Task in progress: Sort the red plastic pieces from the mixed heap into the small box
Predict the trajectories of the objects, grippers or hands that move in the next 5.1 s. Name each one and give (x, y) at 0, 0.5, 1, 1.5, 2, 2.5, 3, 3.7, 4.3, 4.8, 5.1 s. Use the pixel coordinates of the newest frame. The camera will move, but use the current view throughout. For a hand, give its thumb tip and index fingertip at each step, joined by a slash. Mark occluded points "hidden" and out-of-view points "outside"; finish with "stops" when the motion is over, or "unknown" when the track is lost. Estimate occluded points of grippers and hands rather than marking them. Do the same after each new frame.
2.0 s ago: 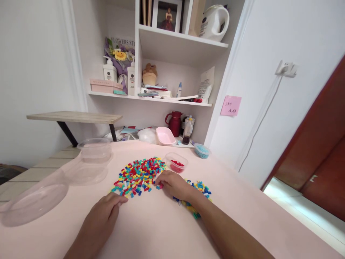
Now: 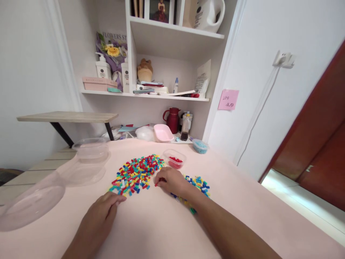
small red plastic piece: hidden hidden (143, 189) (151, 187) (151, 187) (153, 186) hidden hidden hidden hidden hidden
right hand: (160, 183)/(156, 187) (184, 150)/(180, 147) (150, 189)/(142, 189) (160, 182)/(152, 182) (162, 184)/(152, 185) (157, 190)/(153, 187) (175, 155)/(174, 153) (146, 194)/(134, 187) (153, 187)/(143, 186) (143, 198)/(138, 193) (151, 185)/(143, 182)

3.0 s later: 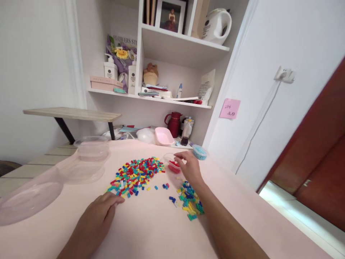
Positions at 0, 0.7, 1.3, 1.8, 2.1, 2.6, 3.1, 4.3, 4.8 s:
small red plastic piece: hidden hidden hidden (134, 196) (134, 196) (134, 196) (139, 200) (167, 176) (170, 174)
right hand: (176, 159)/(174, 158) (145, 196)/(134, 189) (152, 190)/(143, 188) (141, 201)/(136, 195) (150, 188)/(143, 184) (143, 196)/(139, 197) (142, 199)/(141, 201) (172, 175)/(169, 175) (169, 177)/(168, 176)

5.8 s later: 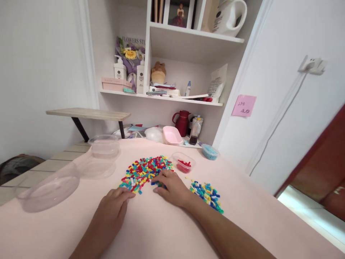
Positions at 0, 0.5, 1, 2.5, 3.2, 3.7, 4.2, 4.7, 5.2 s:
right hand: (155, 191)/(153, 183) (159, 192)/(154, 183) (159, 194)/(155, 189) (190, 155)/(188, 153) (165, 188)/(162, 191) (167, 187)/(164, 188) (190, 160)/(188, 150) (146, 211)/(137, 188) (165, 186)/(161, 189)

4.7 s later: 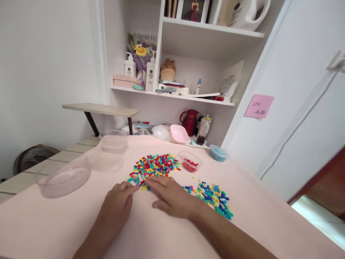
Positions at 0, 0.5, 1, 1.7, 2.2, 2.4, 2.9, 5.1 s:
small red plastic piece: hidden hidden hidden hidden hidden (173, 167) (176, 177) hidden
left hand: (129, 194)/(142, 190) (133, 198)/(146, 195) (133, 196)/(145, 194) (134, 197)/(143, 195) (125, 185)/(132, 182) (128, 185)/(133, 183) (132, 187)/(137, 186) unknown
right hand: (154, 206)/(145, 183) (173, 183)/(169, 186) (174, 180)/(164, 179) (189, 180)/(188, 184) (178, 171)/(172, 163) (176, 173)/(170, 168) (178, 179)/(178, 176) (172, 182)/(166, 183)

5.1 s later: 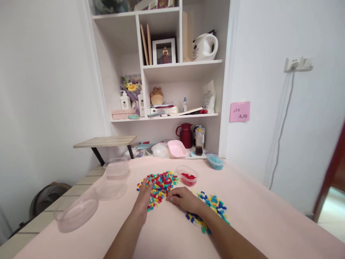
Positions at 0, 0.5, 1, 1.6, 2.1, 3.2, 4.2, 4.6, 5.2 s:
small red plastic piece: hidden hidden (168, 202) (178, 202) (182, 180) hidden hidden hidden hidden
right hand: (172, 200)/(167, 203) (177, 191)/(172, 188) (176, 200)/(167, 201) (179, 204)/(177, 201) (184, 181)/(181, 181) (176, 201)/(167, 202) (177, 200)/(171, 202) (175, 199)/(171, 203) (177, 203)/(174, 204)

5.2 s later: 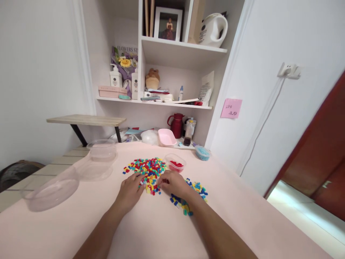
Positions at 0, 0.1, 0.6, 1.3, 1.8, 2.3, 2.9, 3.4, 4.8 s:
small red plastic piece: hidden hidden hidden hidden hidden (156, 185) (178, 162) hidden hidden
right hand: (162, 186)/(159, 186) (166, 184)/(161, 185) (163, 191)/(158, 189) (182, 159)/(180, 156) (162, 179)/(158, 181) (159, 186)/(156, 187) (180, 160)/(177, 160) (175, 164)/(171, 163) (167, 187)/(162, 187)

